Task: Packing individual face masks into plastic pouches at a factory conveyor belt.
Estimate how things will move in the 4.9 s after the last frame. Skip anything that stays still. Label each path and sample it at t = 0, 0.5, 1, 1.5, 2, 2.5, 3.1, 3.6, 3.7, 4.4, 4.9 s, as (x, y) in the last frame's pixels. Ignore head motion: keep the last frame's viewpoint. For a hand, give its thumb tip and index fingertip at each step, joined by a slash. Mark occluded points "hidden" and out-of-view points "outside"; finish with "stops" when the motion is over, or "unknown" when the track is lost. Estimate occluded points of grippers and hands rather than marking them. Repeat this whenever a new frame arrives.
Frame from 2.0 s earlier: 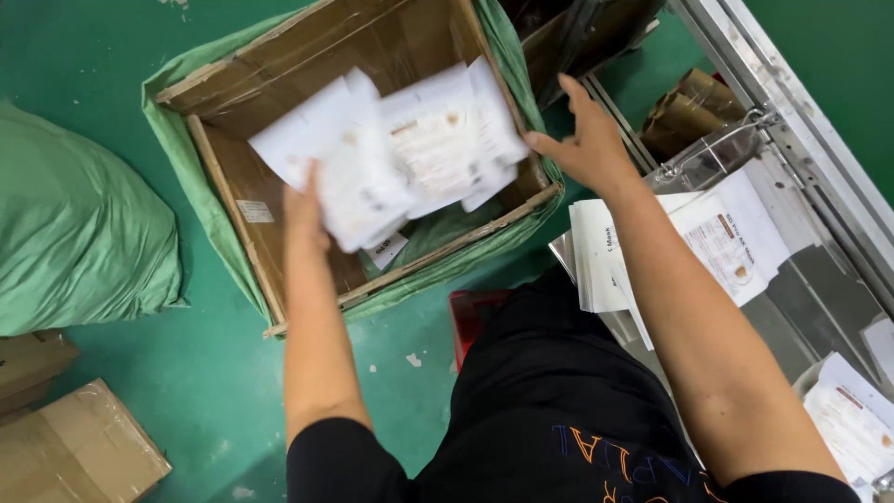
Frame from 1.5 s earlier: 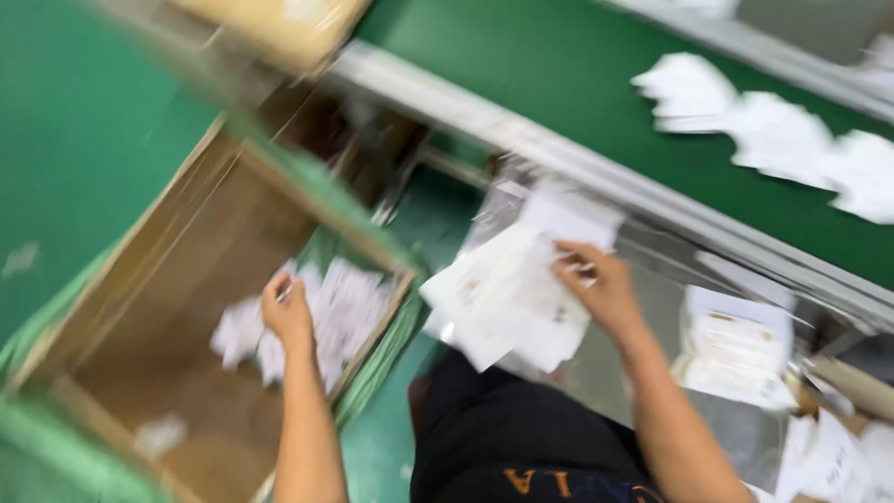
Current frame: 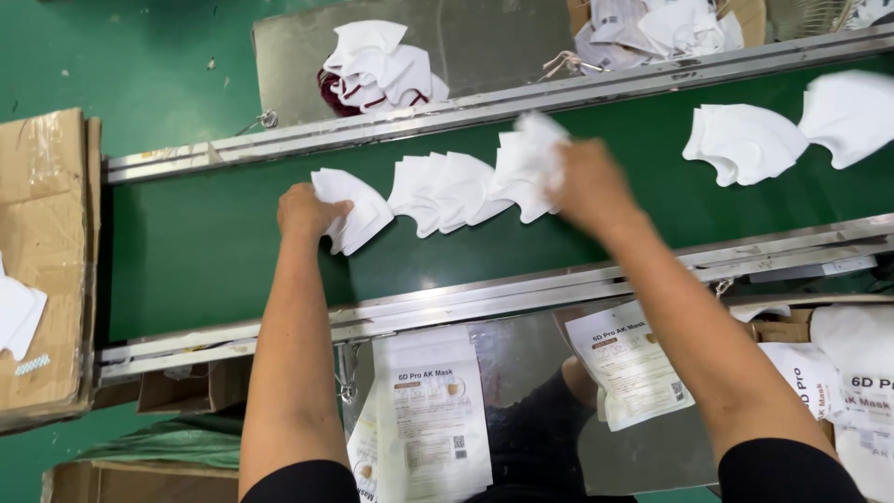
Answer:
stack of white face masks: (351, 210) (343, 207) (446, 200) (475, 218) (644, 302) (583, 446) (556, 432) (555, 378) (566, 362) (546, 375) (588, 405)
printed plastic mask pouch: (433, 419) (433, 419) (433, 419) (433, 419) (433, 419) (433, 419) (433, 419) (440, 411) (440, 417) (524, 454) (516, 474)
left hand: (350, 208)/(313, 198) (344, 203)/(321, 197) (443, 207)/(426, 165) (483, 233)/(463, 180) (447, 293)/(429, 266) (542, 461)/(524, 354) (531, 422)/(535, 369) (422, 353)/(419, 352) (419, 359)/(419, 359) (527, 431)/(521, 412) (520, 429)/(521, 421)
right hand: (548, 186)/(561, 147) (414, 219)/(429, 159) (482, 222)/(507, 121) (468, 239)/(467, 167) (558, 244)/(564, 225) (520, 402)/(532, 378) (536, 442)/(545, 372) (571, 359)/(576, 324) (581, 345)/(589, 311) (536, 362)/(537, 323) (587, 378)/(568, 340)

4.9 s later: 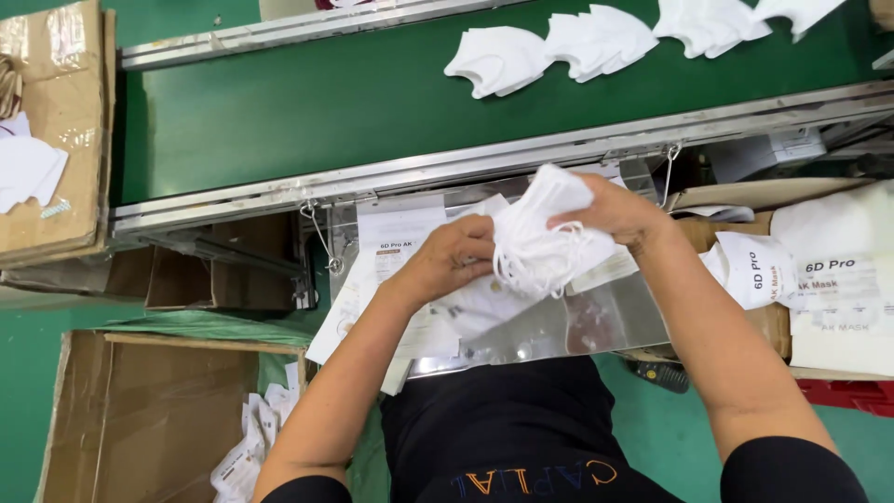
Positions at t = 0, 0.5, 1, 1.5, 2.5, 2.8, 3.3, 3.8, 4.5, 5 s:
stack of white face masks: (542, 231) (498, 194) (528, 215) (531, 234) (538, 251) (536, 258) hidden hidden hidden hidden
printed plastic mask pouch: (482, 293) (456, 248) (486, 274) (504, 281) (535, 278) (532, 280) (510, 287) (493, 276) (514, 238) (514, 238)
stack of white face masks: (497, 60) (497, 60) (497, 60) (497, 60) (497, 60) (497, 60) (497, 60) (497, 60) (414, 77) (427, 96)
left hand: (489, 268)/(489, 257) (501, 255)/(505, 247) (514, 268)/(519, 260) (515, 267)/(496, 208) (533, 277)/(512, 245) (533, 271)/(518, 253) (502, 247)/(495, 247) (484, 233)/(480, 237) (394, 104)/(353, 94) (421, 115)/(416, 120)
right hand: (547, 225)/(532, 198) (503, 218)/(493, 180) (546, 259)/(519, 226) (546, 269)/(527, 242) (559, 278)/(549, 264) (548, 284)/(532, 267) (504, 257)/(507, 242) (527, 287)/(525, 279) (573, 82)/(582, 67) (484, 87)/(496, 69)

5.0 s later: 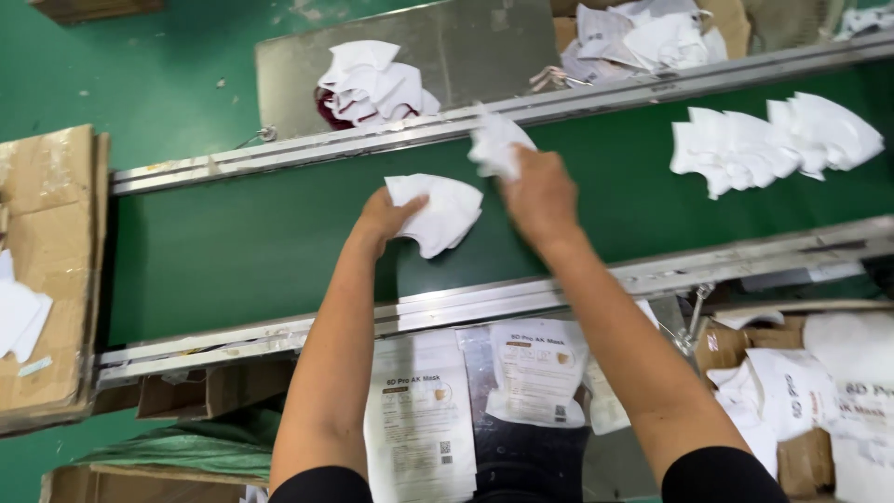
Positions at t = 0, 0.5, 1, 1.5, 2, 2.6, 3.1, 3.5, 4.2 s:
stack of white face masks: (436, 212) (496, 222) (497, 226) (517, 237) (522, 232) (521, 250) (488, 253) (500, 283) outside
printed plastic mask pouch: (423, 426) (423, 426) (423, 426) (423, 426) (423, 426) (423, 426) (423, 426) (423, 426) (493, 489)
left hand: (422, 194)/(416, 192) (456, 222)/(448, 203) (469, 199)/(452, 201) (505, 268)/(487, 176) (506, 236)/(474, 167) (506, 257)/(477, 166) (512, 258)/(512, 182) (418, 289)/(408, 280) (486, 427)/(477, 403)
right hand: (496, 176)/(509, 151) (651, 195)/(679, 174) (508, 253)/(508, 222) (481, 272)/(506, 162) (550, 187)/(543, 173) (507, 220)/(517, 197) (509, 268)/(521, 198) (540, 245)/(537, 220) (507, 407)/(499, 347)

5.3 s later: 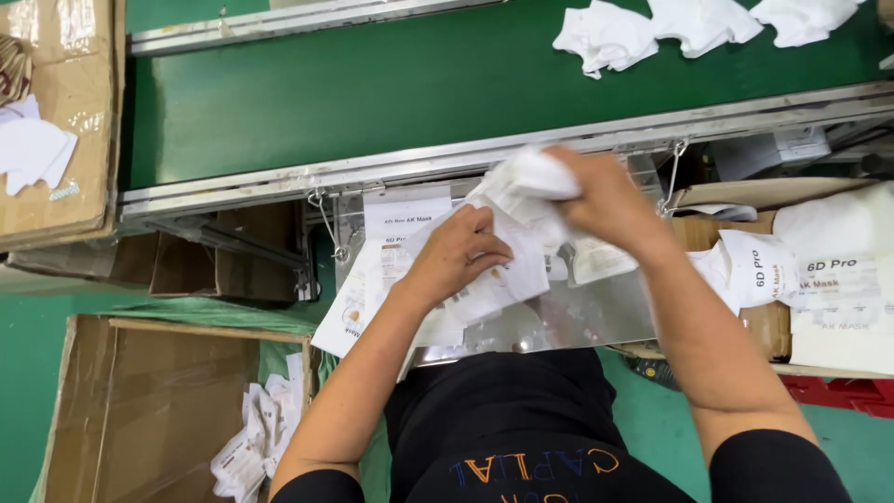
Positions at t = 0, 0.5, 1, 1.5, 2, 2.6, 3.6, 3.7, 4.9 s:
stack of white face masks: (531, 189) (540, 220) (541, 253) (499, 199) (510, 212) (518, 261) hidden hidden hidden
printed plastic mask pouch: (500, 272) (479, 321) (466, 300) (487, 265) (500, 263) (514, 293) (502, 284) (504, 278) (557, 212)
stack of white face masks: (605, 38) (605, 38) (605, 38) (605, 38) (605, 38) (605, 38) (605, 38) (605, 38) (433, 107)
left hand: (506, 266)/(507, 256) (511, 290)/(513, 280) (487, 271)/(487, 259) (504, 253)/(506, 242) (502, 244)/(460, 177) (535, 266)/(513, 236) (504, 240)/(497, 237) (499, 239)/(492, 234) (400, 86)/(393, 102)
right hand: (547, 203)/(534, 157) (541, 223)/(522, 190) (558, 256)/(522, 217) (510, 210)/(513, 180) (540, 245)/(515, 214) (548, 277)/(528, 259) (503, 254)/(506, 242) (507, 258)/(515, 250) (491, 103)/(503, 76)

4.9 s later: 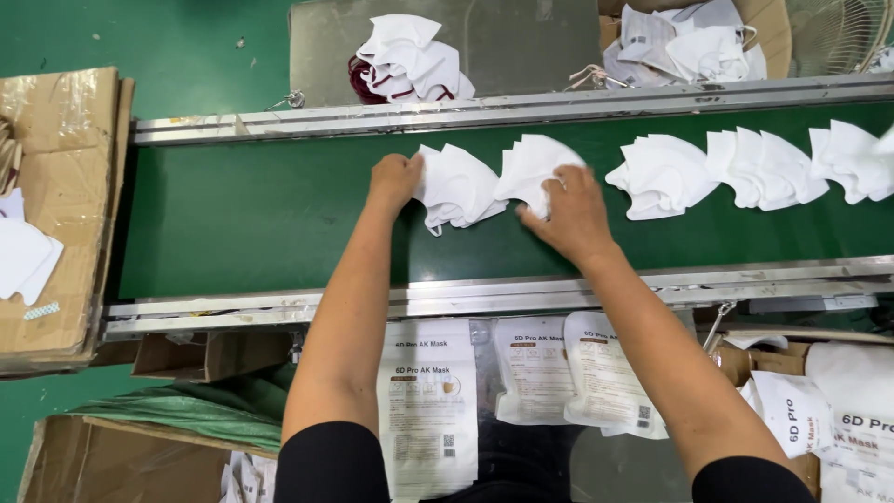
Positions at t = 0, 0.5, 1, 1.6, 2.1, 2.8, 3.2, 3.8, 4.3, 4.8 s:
stack of white face masks: (457, 186) (487, 195) (502, 207) (472, 212) (486, 217) (423, 214) (435, 214) (435, 225) (451, 216) (494, 239)
left hand: (421, 158)/(411, 171) (475, 188)/(467, 183) (482, 208)/(472, 194) (446, 218)/(436, 202) (457, 228)/(448, 202) (410, 221)/(400, 206) (425, 221)/(416, 207) (421, 228)/(413, 214) (453, 221)/(431, 190) (489, 287)/(475, 203)
right hand: (528, 208)/(545, 183) (475, 253)/(489, 201) (568, 187)/(585, 173) (506, 226)/(523, 189) (512, 204)/(517, 197) (547, 188)/(545, 162) (526, 214)/(523, 192) (541, 214)/(598, 179) (466, 279)/(472, 218) (478, 263)/(486, 169)

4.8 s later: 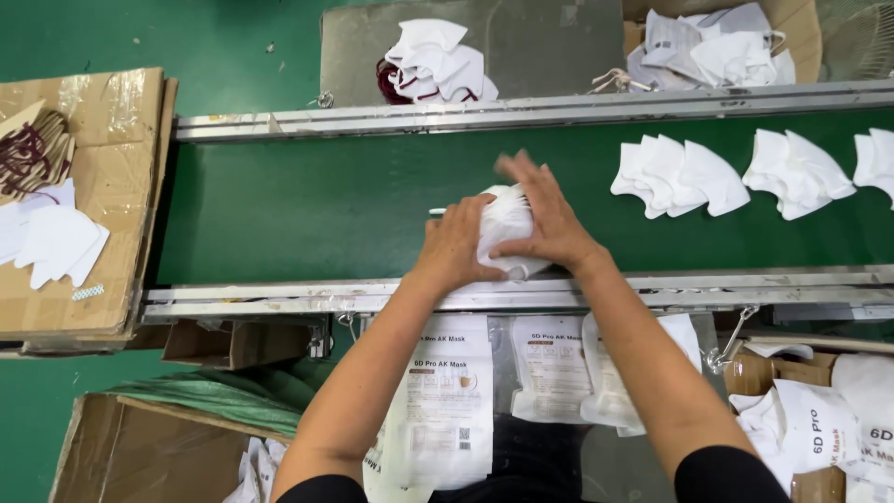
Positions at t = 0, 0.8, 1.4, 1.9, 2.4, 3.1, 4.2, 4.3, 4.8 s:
stack of white face masks: (508, 231) (554, 189) (510, 191) (497, 228) (508, 245) (500, 363) (516, 357) (528, 346) (508, 370)
printed plastic mask pouch: (447, 408) (447, 408) (447, 408) (447, 408) (447, 408) (484, 448) (446, 401) (449, 402) (493, 419)
left hand: (504, 280)/(492, 197) (489, 197)/(459, 152) (404, 175)/(394, 157) (493, 255)/(496, 182) (442, 322)/(436, 318) (480, 414)/(467, 397) (518, 416)/(523, 407) (524, 420)/(530, 410) (505, 413)/(477, 363)
right hand: (493, 256)/(503, 164) (542, 178)/(543, 164) (504, 180)/(514, 170) (480, 262)/(499, 191) (521, 244)/(525, 209) (499, 400)/(491, 333) (530, 400)/(506, 327) (537, 381)/(518, 312) (545, 404)/(515, 357)

